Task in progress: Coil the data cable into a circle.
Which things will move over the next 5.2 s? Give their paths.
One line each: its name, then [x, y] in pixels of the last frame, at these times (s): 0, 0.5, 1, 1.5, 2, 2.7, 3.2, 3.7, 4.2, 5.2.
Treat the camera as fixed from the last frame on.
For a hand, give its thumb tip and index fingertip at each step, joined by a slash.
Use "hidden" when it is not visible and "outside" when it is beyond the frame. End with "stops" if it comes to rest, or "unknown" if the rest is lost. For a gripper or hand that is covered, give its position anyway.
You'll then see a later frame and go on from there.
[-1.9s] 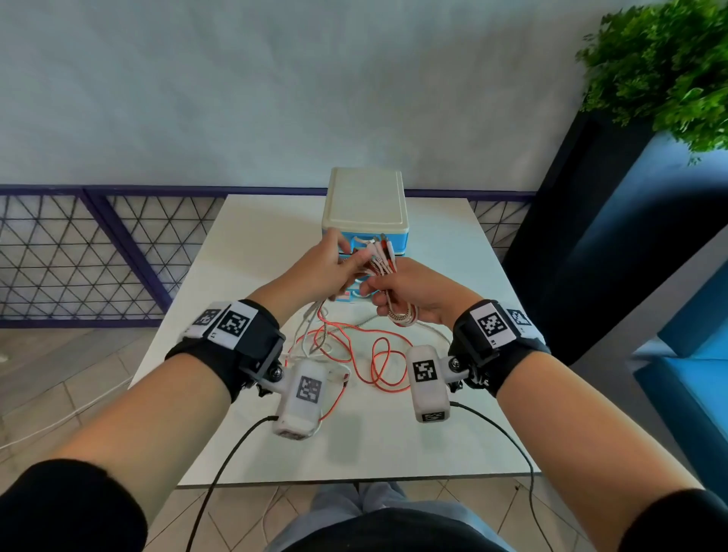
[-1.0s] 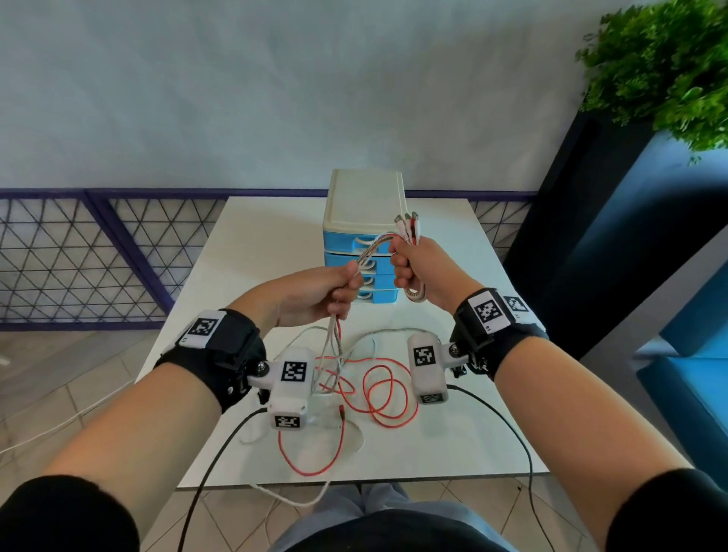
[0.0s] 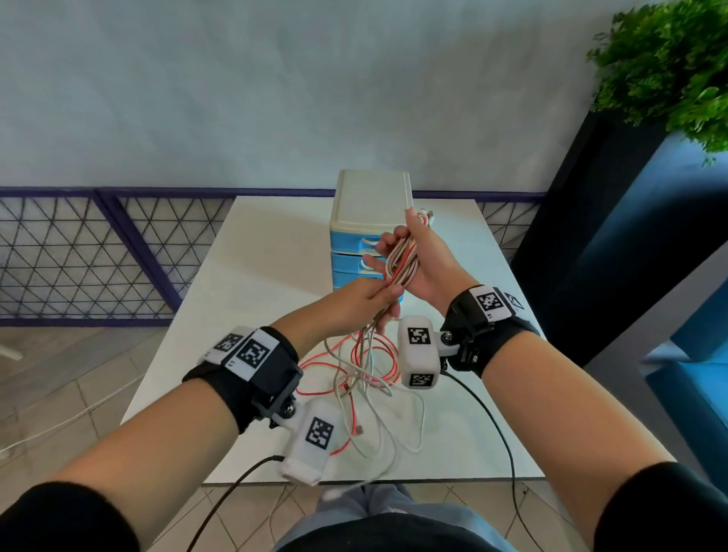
bunch of red and white data cables: [399, 267] [420, 260] [441, 248] [399, 278] [396, 281] [419, 251] [416, 226] [402, 262] [397, 254] [402, 248]
left hand: [403, 284]/[397, 314] [377, 311]/[371, 328] [368, 273]/[370, 298] [370, 253]/[386, 260] [374, 258]/[365, 283] [343, 293]/[337, 301] [318, 294]/[315, 294] [338, 228]/[347, 288] [376, 242]/[381, 258] [404, 287]/[393, 310]
right hand: [411, 209]/[403, 236] [442, 191]/[436, 215] [439, 192]/[440, 210] [370, 257]/[356, 274] [369, 292]/[363, 294] [398, 241]/[391, 244] [391, 208]/[385, 209] [374, 250]/[368, 254] [382, 209]/[368, 244] [398, 197]/[398, 224]

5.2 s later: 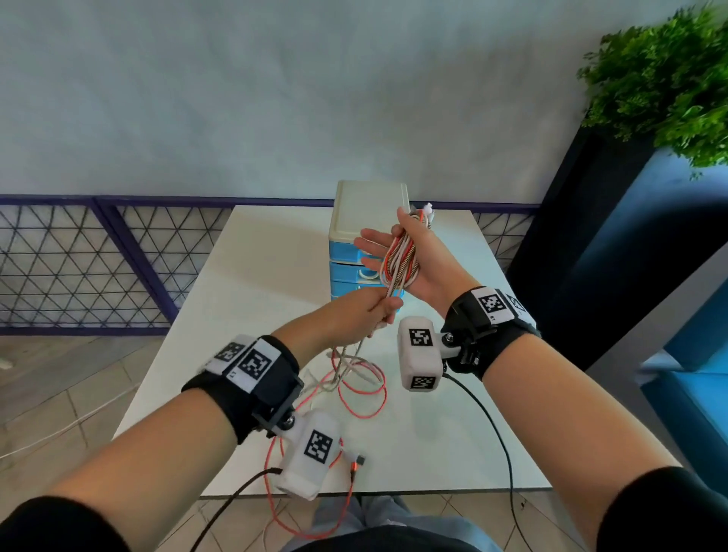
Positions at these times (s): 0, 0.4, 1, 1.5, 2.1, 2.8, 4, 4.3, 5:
bunch of red and white data cables: [400, 258] [409, 269] [425, 240] [436, 242] [407, 258] [433, 242] [428, 268] [401, 278] [402, 276]
left hand: [402, 297]/[392, 320] [382, 318]/[375, 330] [347, 328]/[349, 309] [301, 266]/[303, 273] [372, 253]/[397, 274] [372, 282]/[368, 321] [370, 274]/[363, 289] [376, 259]/[380, 269] [380, 264]/[365, 268]
right hand: [397, 209]/[396, 235] [409, 214]/[416, 234] [422, 173]/[434, 196] [437, 185]/[444, 206] [397, 199]/[406, 220] [435, 176]/[439, 198] [412, 218]/[416, 236] [377, 240]/[372, 263] [369, 272]/[360, 269]

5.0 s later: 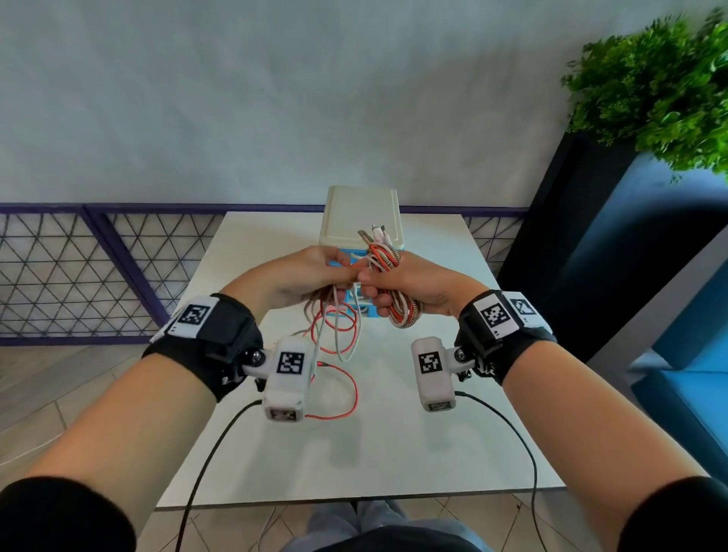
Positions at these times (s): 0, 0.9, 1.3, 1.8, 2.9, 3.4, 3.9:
bunch of red and white data cables: [390, 280] [407, 274] [390, 283] [389, 275] [407, 269] [425, 260] [409, 256]
left hand: [369, 268]/[354, 272] [351, 276]/[348, 296] [391, 273]/[390, 286] [388, 277]/[384, 300] [367, 329]/[368, 342] [329, 295]/[343, 297] [326, 268]/[329, 271]
right hand: [358, 277]/[349, 274] [382, 253]/[377, 268] [380, 229]/[351, 269] [361, 255]/[363, 267] [408, 217]/[413, 238] [425, 214]/[432, 238] [398, 214]/[404, 233]

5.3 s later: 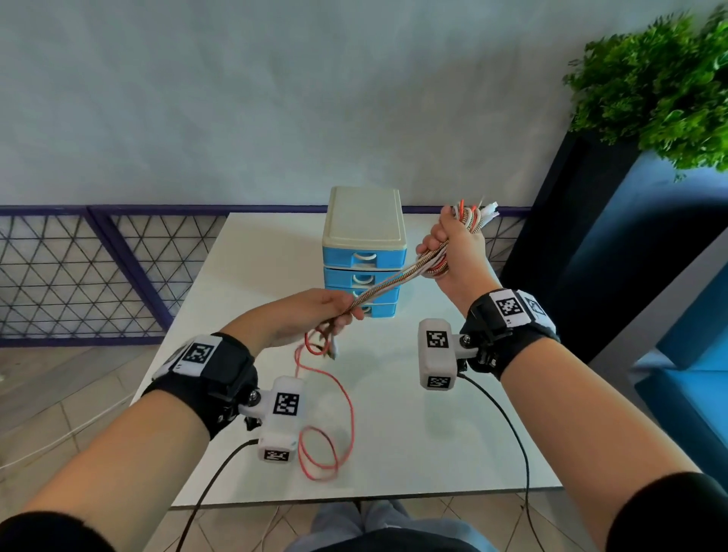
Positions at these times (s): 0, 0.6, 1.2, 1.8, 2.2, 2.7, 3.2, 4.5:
bunch of red and white data cables: [438, 257] [392, 291] [398, 301] [398, 289] [390, 289] [397, 287] [408, 266] [405, 287]
left hand: [353, 295]/[362, 317] [363, 278]/[354, 263] [361, 250]/[365, 266] [353, 274]/[361, 277] [381, 265]/[378, 258] [370, 285]/[361, 259] [360, 287]/[361, 310] [362, 284]/[362, 291]
right hand: [441, 208]/[443, 222] [364, 268]/[356, 280] [361, 289]/[365, 295] [381, 268]/[382, 273] [376, 243]/[366, 253] [376, 273]/[374, 273] [404, 248]/[405, 245] [380, 280]/[369, 277]

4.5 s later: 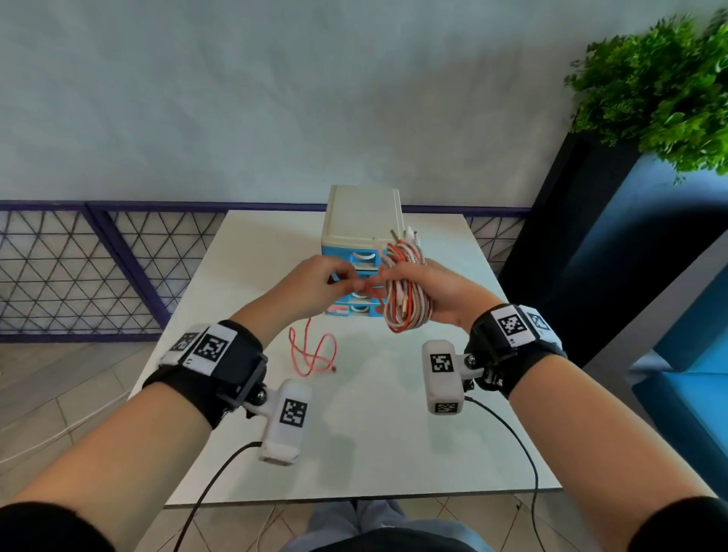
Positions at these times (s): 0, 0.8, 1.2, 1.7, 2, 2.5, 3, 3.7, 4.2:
bunch of red and white data cables: [404, 287] [398, 295] [399, 292] [423, 266] [417, 269] [416, 274] [394, 305] [397, 286] [434, 259]
left hand: [361, 283]/[360, 291] [376, 267]/[385, 272] [399, 287]/[399, 293] [365, 348]/[361, 370] [380, 323]/[370, 329] [376, 324]/[369, 324] [384, 305]/[353, 281] [391, 282]/[390, 298] [358, 328]/[346, 351]
right hand: [378, 280]/[368, 276] [379, 255]/[369, 281] [369, 272]/[362, 279] [408, 242]/[405, 247] [401, 247]/[399, 253] [396, 254]/[392, 258] [365, 295]/[361, 303] [383, 238]/[365, 270] [419, 239]/[422, 237]

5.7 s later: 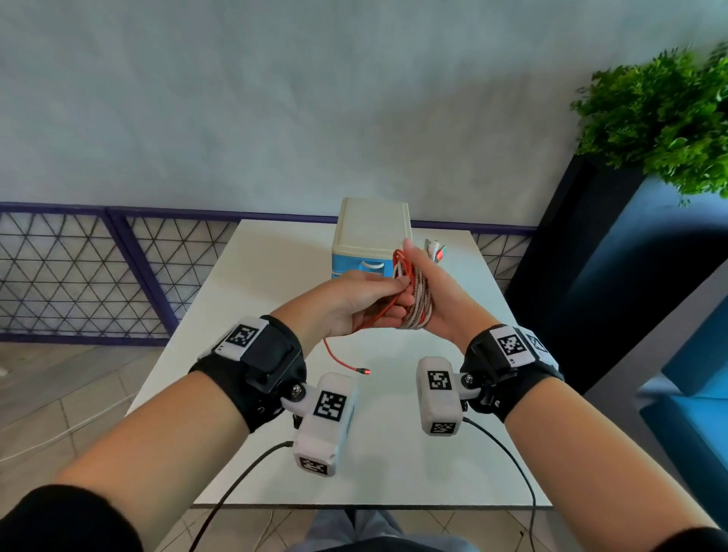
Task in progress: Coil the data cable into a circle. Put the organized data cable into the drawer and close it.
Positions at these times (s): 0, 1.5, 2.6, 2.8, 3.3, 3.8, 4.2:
bunch of red and white data cables: [414, 291] [416, 293] [393, 332] [397, 332] [368, 309] [370, 284] [366, 276]
left hand: [411, 277]/[413, 291] [371, 276]/[381, 281] [367, 308]/[386, 285] [363, 315]/[368, 300] [360, 325]/[367, 311] [346, 244]/[355, 240] [348, 246]/[358, 249]
right hand: [397, 246]/[378, 275] [391, 269]/[395, 278] [356, 326]/[356, 327] [359, 327]/[369, 317] [380, 319]/[378, 299] [384, 295]/[376, 262] [369, 292]/[371, 274]

